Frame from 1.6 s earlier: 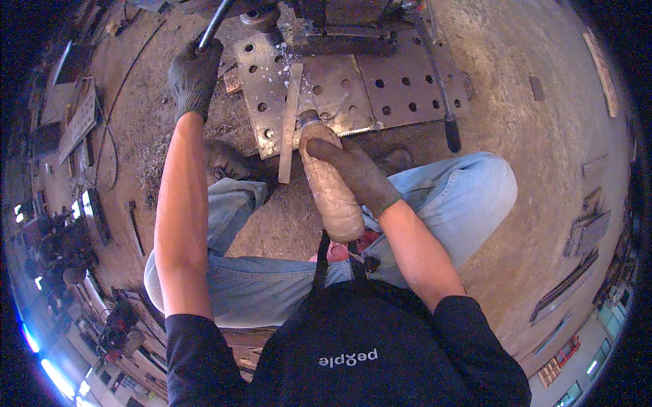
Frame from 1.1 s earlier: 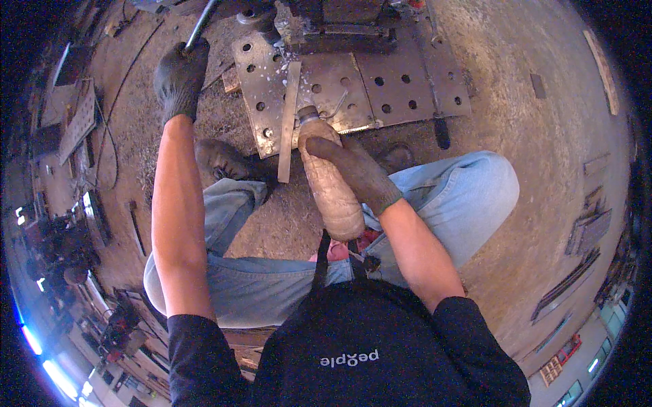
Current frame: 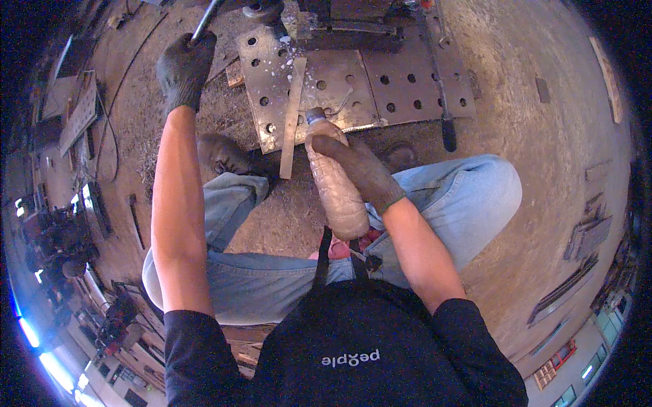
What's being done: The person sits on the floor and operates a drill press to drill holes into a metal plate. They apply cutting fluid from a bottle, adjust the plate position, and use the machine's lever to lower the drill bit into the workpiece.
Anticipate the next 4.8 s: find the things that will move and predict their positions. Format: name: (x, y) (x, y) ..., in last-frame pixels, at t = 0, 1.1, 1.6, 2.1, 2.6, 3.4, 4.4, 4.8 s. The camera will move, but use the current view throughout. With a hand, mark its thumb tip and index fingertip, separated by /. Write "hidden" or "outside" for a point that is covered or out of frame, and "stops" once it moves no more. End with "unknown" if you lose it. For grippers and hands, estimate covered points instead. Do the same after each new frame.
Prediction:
plastic bottle of cutting fluid: (335, 178) (337, 178) (332, 152) (329, 164) stops
three-spoke drill press feed handle: (208, 17) (209, 21) (210, 20) (226, 6) outside outside outside outside
left hand: (212, 35)/(196, 43) (214, 34)/(199, 43) (215, 33)/(202, 42) (220, 33)/(207, 37) (220, 30)/(211, 37) (224, 31)/(217, 34) (216, 32)/(204, 30) (217, 30)/(205, 31)
right hand: (317, 143)/(317, 148) (318, 146)/(323, 150) (313, 146)/(327, 127) (321, 177)/(333, 150) (425, 92)/(434, 91) (440, 100)/(447, 102) (429, 98)/(433, 104) (433, 97)/(438, 103)

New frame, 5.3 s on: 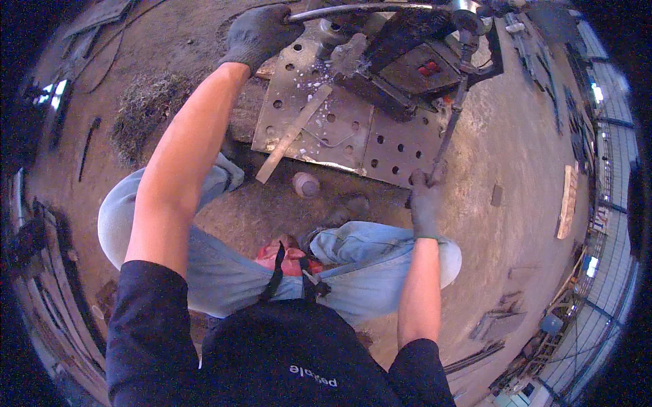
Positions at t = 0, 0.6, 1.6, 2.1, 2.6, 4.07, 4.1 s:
three-spoke drill press feed handle: (465, 11) (461, 8) (462, 13) (460, 7) (454, 10) (460, 25) (460, 25)

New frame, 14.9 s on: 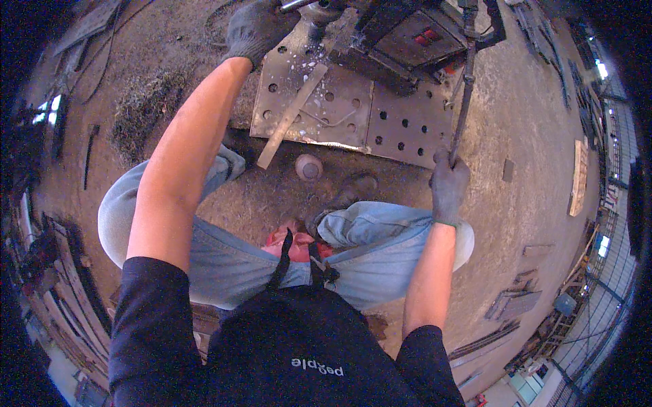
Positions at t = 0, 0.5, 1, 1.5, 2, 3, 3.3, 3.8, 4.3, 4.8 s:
left hand: (291, 17)/(275, 15) (291, 15)/(276, 16) (290, 16)/(277, 16) (289, 17)/(277, 18) (291, 16)/(278, 18) (294, 16)/(282, 21) (295, 17)/(285, 21) (293, 17)/(284, 21) (300, 22)/(284, 23) (280, 7)/(264, 11)

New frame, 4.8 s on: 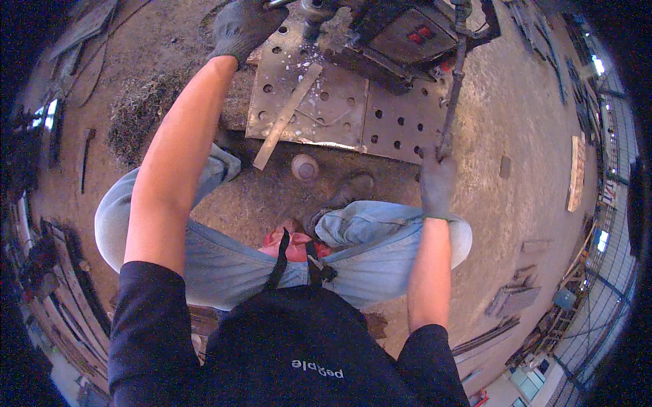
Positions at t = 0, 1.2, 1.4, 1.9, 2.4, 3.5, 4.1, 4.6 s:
three-spoke drill press feed handle: (461, 10) outside outside outside outside outside outside hidden
left hand: (278, 8)/(262, 12) (279, 7)/(266, 9) (272, 3)/(261, 4) (275, 5)/(259, 6) (269, 7)/(254, 6) (265, 1)/(246, 4) unknown
right hand: (428, 145)/(429, 152) (418, 141)/(417, 151) (412, 143)/(414, 150) (413, 141)/(411, 149) (453, 108)/(445, 104) (415, 42)/(450, 30) (476, 122)/(488, 113) (499, 217)/(491, 217)

